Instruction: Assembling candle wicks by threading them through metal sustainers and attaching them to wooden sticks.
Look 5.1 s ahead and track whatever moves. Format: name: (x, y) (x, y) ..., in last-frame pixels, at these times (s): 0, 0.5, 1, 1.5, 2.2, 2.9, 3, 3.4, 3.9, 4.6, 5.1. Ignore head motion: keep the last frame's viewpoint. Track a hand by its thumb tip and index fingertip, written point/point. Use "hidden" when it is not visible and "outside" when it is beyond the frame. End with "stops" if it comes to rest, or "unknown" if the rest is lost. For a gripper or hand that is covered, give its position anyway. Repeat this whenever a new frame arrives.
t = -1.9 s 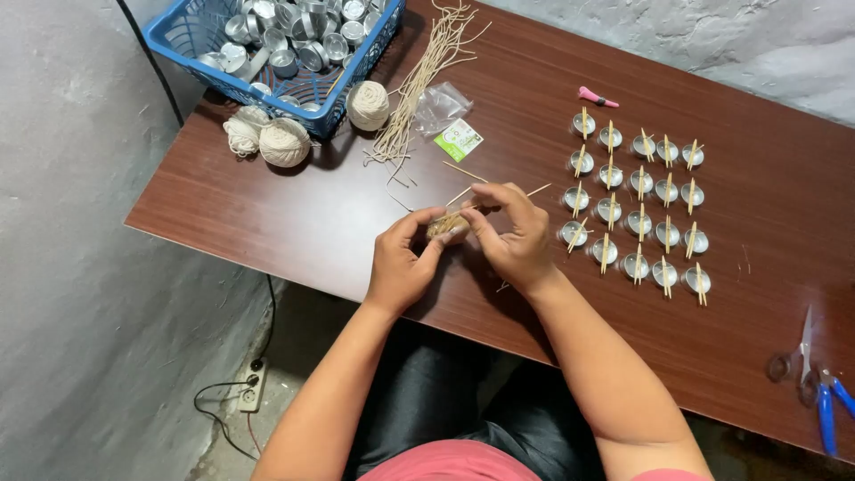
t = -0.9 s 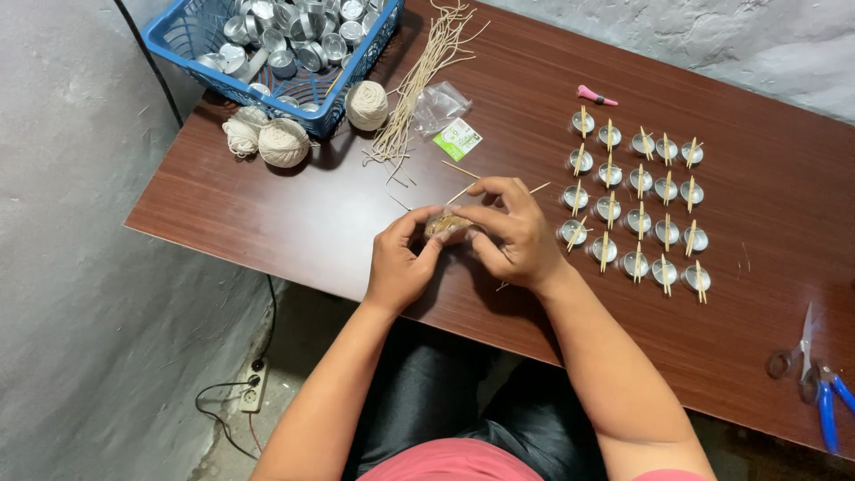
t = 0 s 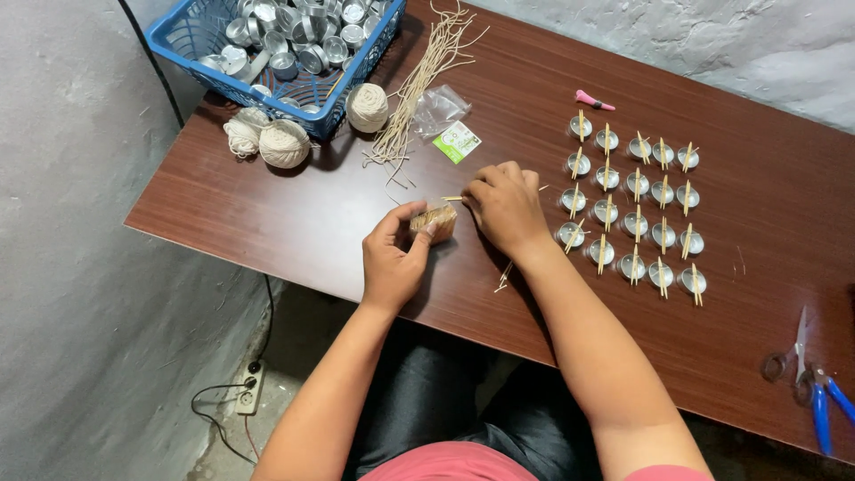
clear bag of toothpicks: (434, 222) (437, 221) (445, 231) (439, 232) (443, 230) (447, 229) (446, 229) (445, 231) (447, 231) (448, 232) (456, 238)
wooden toothpick: (457, 199) (474, 189) (460, 217) (443, 225) hidden hidden hidden hidden hidden hidden hidden
wooden toothpick: (540, 190) (540, 190) (540, 190) (540, 190) (540, 190) (540, 190) (540, 190) (517, 196) (524, 222) (503, 204) (485, 216)
left hand: (431, 227)/(423, 204) (432, 228)/(425, 206) (445, 237)/(441, 213) (447, 239)/(444, 214) (444, 237)/(439, 212) (444, 234)/(439, 212) (439, 233)/(436, 213) (440, 233)/(436, 213) (443, 236)/(438, 215) (444, 237)/(439, 214) (452, 245)/(449, 221)
right hand: (469, 200)/(471, 197) (476, 200)/(483, 197) (466, 214)/(461, 202) (452, 226)/(450, 218) (459, 227)/(447, 205) (548, 182)/(537, 171) (545, 196)/(540, 189) (529, 192)/(537, 197) (522, 230)/(532, 228) (496, 210)/(500, 206) (468, 217)/(472, 198)

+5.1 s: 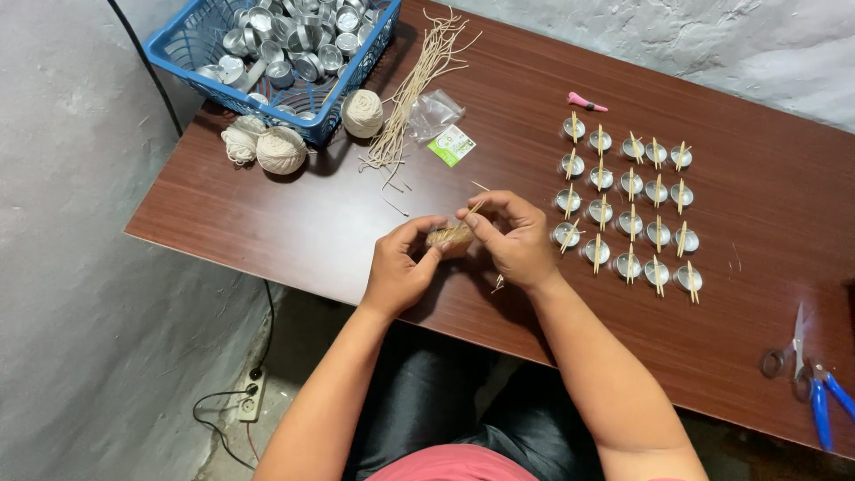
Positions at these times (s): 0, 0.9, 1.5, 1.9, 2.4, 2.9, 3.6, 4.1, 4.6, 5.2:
clear bag of toothpicks: (450, 238) (447, 239) (449, 237) (448, 238) (447, 235) (411, 217) (419, 221) (422, 224) (424, 223) (454, 243)
wooden toothpick: (485, 188) (485, 188) (487, 189) (493, 195) (482, 208) (450, 241) (476, 348) (500, 266) (496, 255) (521, 220)
left hand: (447, 245)/(444, 222) (446, 247)/(443, 220) (445, 244)/(439, 219) (445, 244)/(439, 219) (444, 243)/(438, 218) (406, 222)/(394, 203) (415, 224)/(403, 207) (417, 225)/(407, 206) (420, 226)/(410, 206) (450, 249)/(448, 227)
right hand: (461, 217)/(465, 198) (463, 235)/(456, 207) (496, 199)/(497, 190) (501, 201)/(514, 197) (493, 212)/(497, 211) (462, 238)/(467, 243) (488, 349)/(493, 347) (516, 253)/(516, 260) (514, 241)/(514, 243) (517, 224)/(504, 217)

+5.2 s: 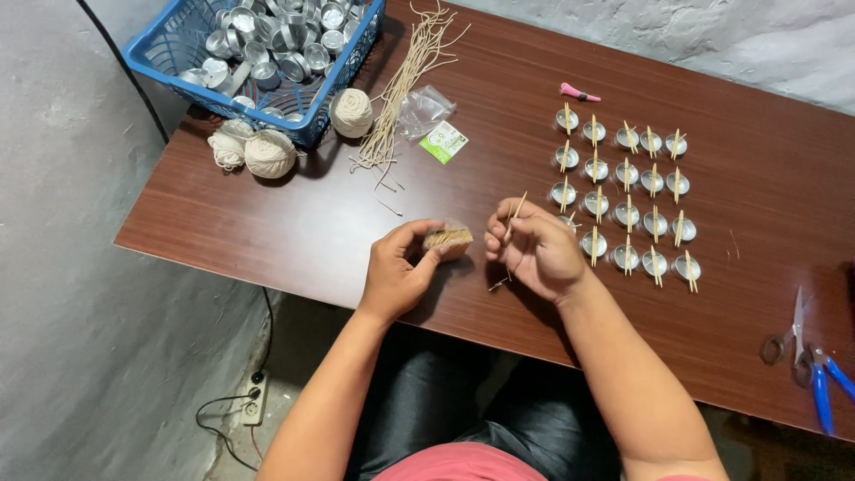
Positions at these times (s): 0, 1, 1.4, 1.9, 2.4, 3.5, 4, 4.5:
wooden toothpick: (516, 215) (471, 238) hidden hidden hidden hidden hidden hidden
left hand: (445, 247)/(442, 225) (455, 256)/(454, 231) (456, 257)/(457, 231) (451, 254)/(451, 229) (452, 258)/(452, 229) (456, 266)/(444, 215) (450, 258)/(445, 219) (446, 251)/(451, 237)
right hand: (512, 219)/(499, 212) (481, 230)/(470, 227) (464, 238)/(467, 221) (475, 258)/(471, 216) (463, 268)/(464, 238) (475, 245)/(478, 230) (466, 250)/(468, 238) (470, 256)/(479, 228)

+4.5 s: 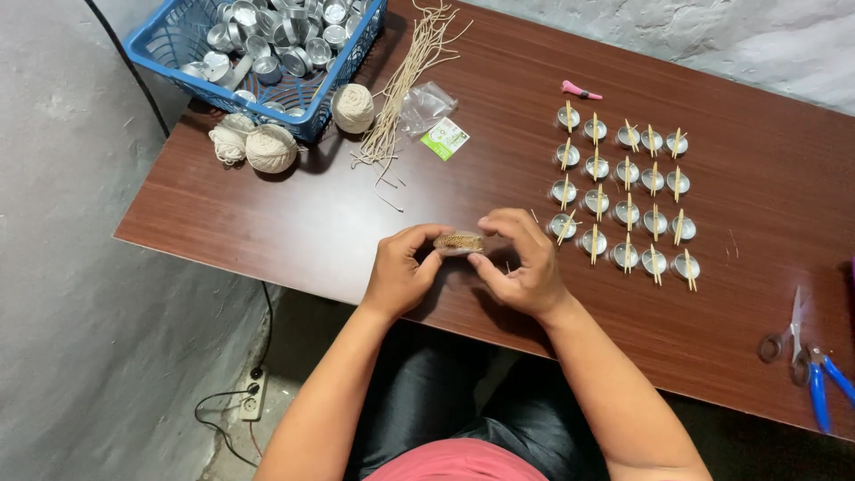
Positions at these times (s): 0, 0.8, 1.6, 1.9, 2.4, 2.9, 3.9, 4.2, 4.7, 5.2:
clear bag of toothpicks: (460, 244) (457, 249) (456, 251) (457, 253) (460, 253) (464, 233) (478, 168) stops
wooden toothpick wick holder: hidden hidden hidden hidden (464, 249) (533, 212) (531, 217) (493, 207) (497, 215) (509, 214)
left hand: (447, 247)/(451, 233) (449, 258)/(459, 217) (454, 259)/(462, 219) (452, 261)/(463, 221) (452, 258)/(462, 221) (453, 240)/(449, 209) (531, 230)/(542, 226) (495, 214)/(499, 207) (495, 228)/(499, 218) (511, 225)/(514, 216)
right hand: (471, 252)/(480, 223) (464, 254)/(461, 242) (460, 257)/(465, 247) (459, 256)/(462, 254) (473, 254)/(475, 253) (560, 203)/(560, 204) (541, 206)/(558, 192) (518, 249)/(509, 244) (516, 270)/(513, 268) (553, 237)/(546, 236)

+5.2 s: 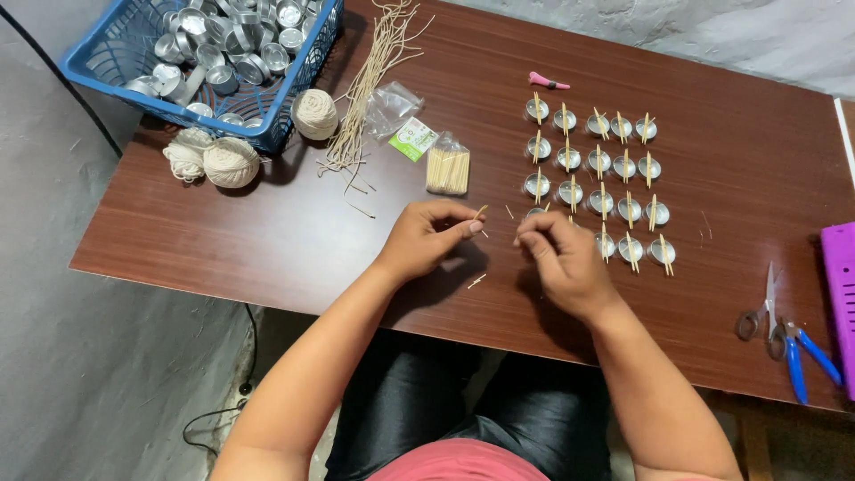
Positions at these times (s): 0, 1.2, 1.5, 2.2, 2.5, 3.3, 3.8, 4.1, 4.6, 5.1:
wooden toothpick wick holder: (478, 214) (523, 197) (524, 194) (523, 197) (523, 198) (525, 204) (520, 208) (526, 201) stops
left hand: (481, 225)/(484, 215) (519, 212)/(521, 204) (521, 211)/(523, 205) (519, 211)/(523, 206) (516, 209)/(520, 207) (519, 212)/(519, 216) (514, 215)/(515, 221) (516, 208)/(516, 215) stops
right hand: (523, 234)/(517, 233) (534, 189)/(534, 185) (531, 192)/(540, 173) (530, 190)/(534, 177) (524, 194)/(531, 180) (522, 208)/(520, 194) (515, 208)/(515, 204) (530, 199)/(528, 180) (725, 222)/(726, 222) (723, 228)/(712, 237)

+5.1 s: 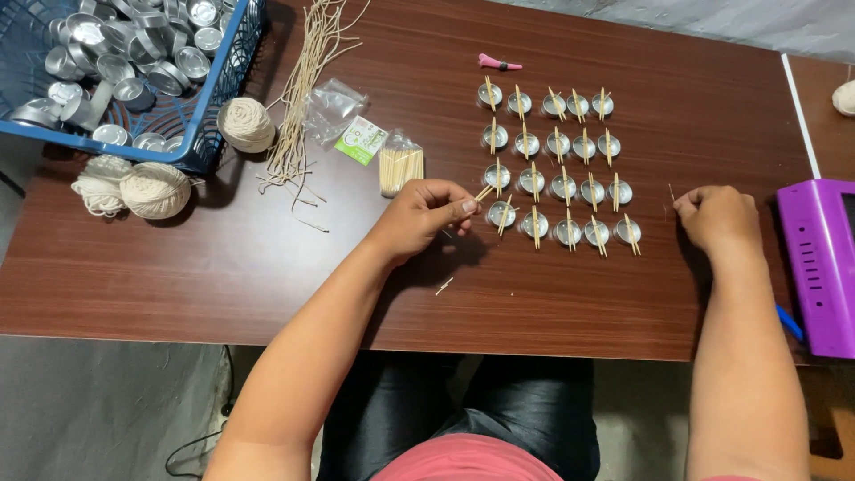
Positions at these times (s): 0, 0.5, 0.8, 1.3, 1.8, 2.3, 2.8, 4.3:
left hand: (474, 206)/(475, 214) (476, 208)/(476, 215) (477, 208)/(476, 216) (472, 204)/(473, 212) (474, 203)/(474, 211) (483, 213)/(486, 208) (475, 201)/(474, 192) (465, 208)/(478, 199)
right hand: (686, 201)/(676, 210) (697, 232)/(679, 205) (679, 276)/(678, 260) (621, 371)/(646, 337) (625, 366)/(618, 356) (526, 203)/(524, 200) (484, 189)/(483, 187) (487, 195)/(483, 201)

